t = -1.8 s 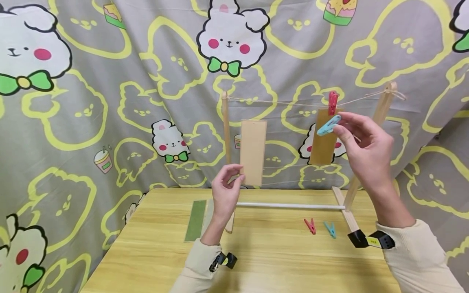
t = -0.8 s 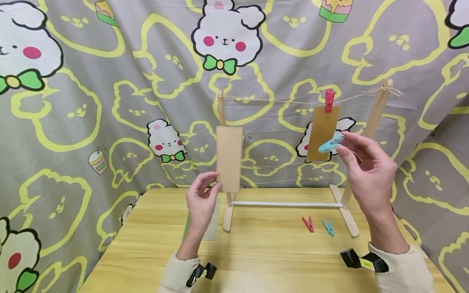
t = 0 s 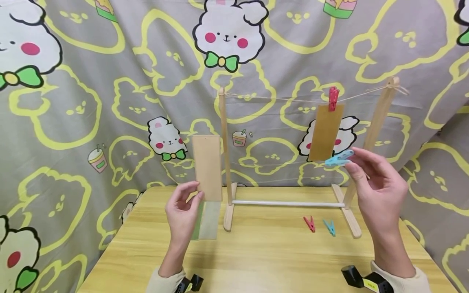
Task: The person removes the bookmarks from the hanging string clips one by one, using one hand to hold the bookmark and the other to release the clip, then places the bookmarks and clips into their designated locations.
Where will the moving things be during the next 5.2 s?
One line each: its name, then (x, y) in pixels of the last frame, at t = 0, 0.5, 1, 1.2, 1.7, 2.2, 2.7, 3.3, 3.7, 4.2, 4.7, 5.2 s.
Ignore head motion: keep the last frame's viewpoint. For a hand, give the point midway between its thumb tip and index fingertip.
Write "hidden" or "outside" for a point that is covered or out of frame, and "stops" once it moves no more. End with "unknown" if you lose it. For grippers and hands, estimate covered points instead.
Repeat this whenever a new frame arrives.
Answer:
beige bookmark: (208, 168) (193, 170) (182, 170) (181, 170) (175, 170) (171, 173) (169, 177) (166, 182) (168, 184) (170, 187) stops
light blue clip: (339, 158) (334, 170) (329, 175) (332, 175) (334, 176) (335, 178) (330, 179) (327, 181) (325, 182) (321, 185) (319, 186) (317, 187)
left hand: (200, 190) (186, 192) (178, 193) (175, 193) (169, 193) (163, 193) (160, 195) (157, 196) (158, 198) (161, 200) stops
right hand: (354, 159) (349, 171) (344, 176) (347, 176) (347, 175) (348, 177) (342, 178) (338, 179) (334, 180) (330, 181) (327, 183) (326, 183)

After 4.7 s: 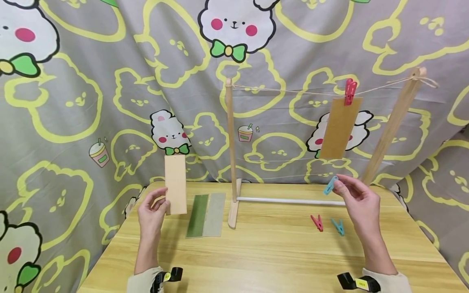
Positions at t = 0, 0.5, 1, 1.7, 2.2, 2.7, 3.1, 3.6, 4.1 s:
beige bookmark: (176, 185) (177, 186) (177, 187) (177, 189) (178, 191) (179, 193) (179, 195) (180, 197) (181, 200)
light blue clip: (331, 186) (329, 187) (327, 188) (324, 190) (320, 193) (317, 195) (315, 197) (313, 199) (311, 202)
left hand: (166, 197) (166, 197) (166, 198) (167, 201) (168, 202) (168, 204) (169, 206) (170, 207) (170, 209)
right hand: (339, 182) (338, 183) (335, 183) (331, 185) (326, 187) (323, 190) (320, 191) (317, 193) (315, 195)

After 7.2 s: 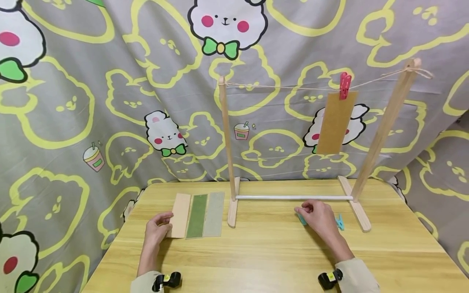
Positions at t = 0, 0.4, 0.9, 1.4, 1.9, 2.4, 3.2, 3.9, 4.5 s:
beige bookmark: (180, 215) (177, 217) (174, 218) stops
left hand: (170, 223) (168, 224) (166, 222) (165, 221) (167, 215) (169, 211) (175, 204) (187, 199) (206, 196)
right hand: (300, 210) (297, 213) (297, 211) (298, 206) (304, 197) (310, 195) (321, 191) (336, 189) (341, 187)

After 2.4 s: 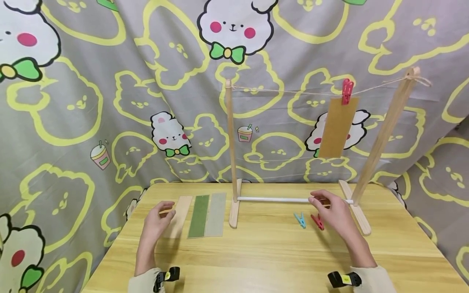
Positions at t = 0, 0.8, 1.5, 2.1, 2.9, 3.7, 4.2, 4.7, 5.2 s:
left hand: (173, 210) (179, 203) (191, 198) (210, 196) (243, 187) (274, 183) (288, 176) (301, 169) (305, 164)
right hand: (312, 197) (323, 193) (337, 191) (342, 189) (356, 175) (362, 165) (367, 149) (366, 136) (365, 125)

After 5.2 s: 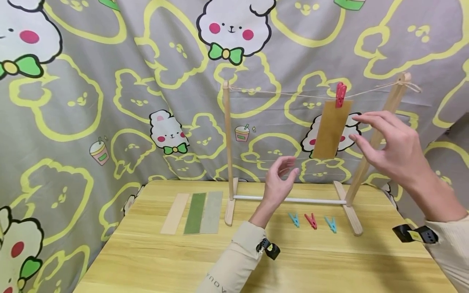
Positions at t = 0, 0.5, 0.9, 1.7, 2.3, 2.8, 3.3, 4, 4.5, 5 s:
mustard yellow bookmark: (331, 130) (331, 130) (331, 130) (331, 131) (328, 131) (327, 132) (327, 133) (327, 136) (320, 137) (311, 141)
left hand: (299, 165) (311, 159) (317, 157) (320, 154) (313, 153) (311, 154) (310, 157) (311, 158) (306, 160) (297, 163)
right hand: (357, 128) (356, 114) (355, 104) (351, 89) (351, 84) (350, 78) (349, 80) (349, 82) (348, 73) (350, 74)

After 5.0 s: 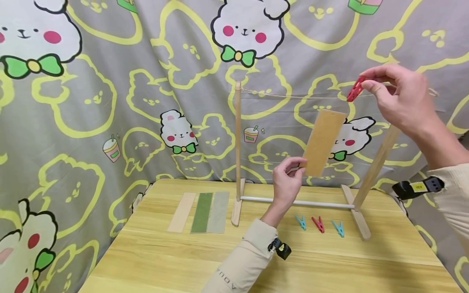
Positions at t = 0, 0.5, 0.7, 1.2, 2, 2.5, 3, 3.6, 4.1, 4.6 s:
mustard yellow bookmark: (323, 143) (314, 143) (312, 144) (309, 147) (296, 150) (290, 153) (281, 158) (260, 163) (242, 163) (229, 163)
red clip: (355, 90) (355, 92) (357, 97) (361, 107) (362, 120) (362, 128) (365, 137) (361, 146) (361, 157) (353, 166)
left hand: (308, 165) (302, 167) (301, 167) (297, 171) (285, 174) (278, 178) (269, 183) (250, 188) (234, 189) (222, 189)
right hand: (365, 78) (365, 85) (368, 90) (374, 100) (376, 116) (377, 125) (380, 134) (377, 145) (379, 157) (370, 165)

